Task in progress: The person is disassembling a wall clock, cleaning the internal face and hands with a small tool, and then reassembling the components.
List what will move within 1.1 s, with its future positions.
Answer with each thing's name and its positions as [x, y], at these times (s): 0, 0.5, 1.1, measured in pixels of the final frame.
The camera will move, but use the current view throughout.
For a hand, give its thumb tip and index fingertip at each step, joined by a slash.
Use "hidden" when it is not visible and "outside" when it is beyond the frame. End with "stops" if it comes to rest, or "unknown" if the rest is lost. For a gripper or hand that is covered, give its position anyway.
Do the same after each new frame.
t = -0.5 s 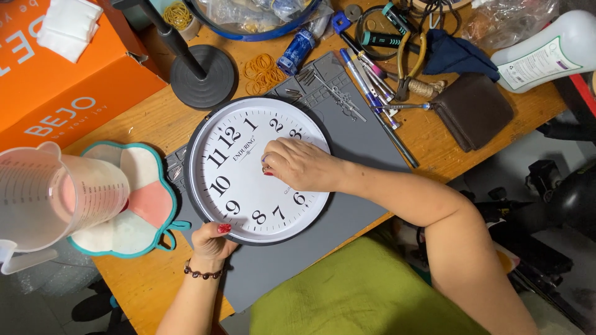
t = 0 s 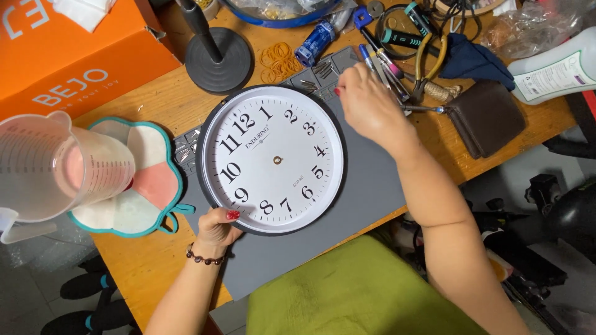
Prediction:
right hand: [338, 98]/[341, 94] [339, 102]/[344, 100] [277, 163]/[281, 160]

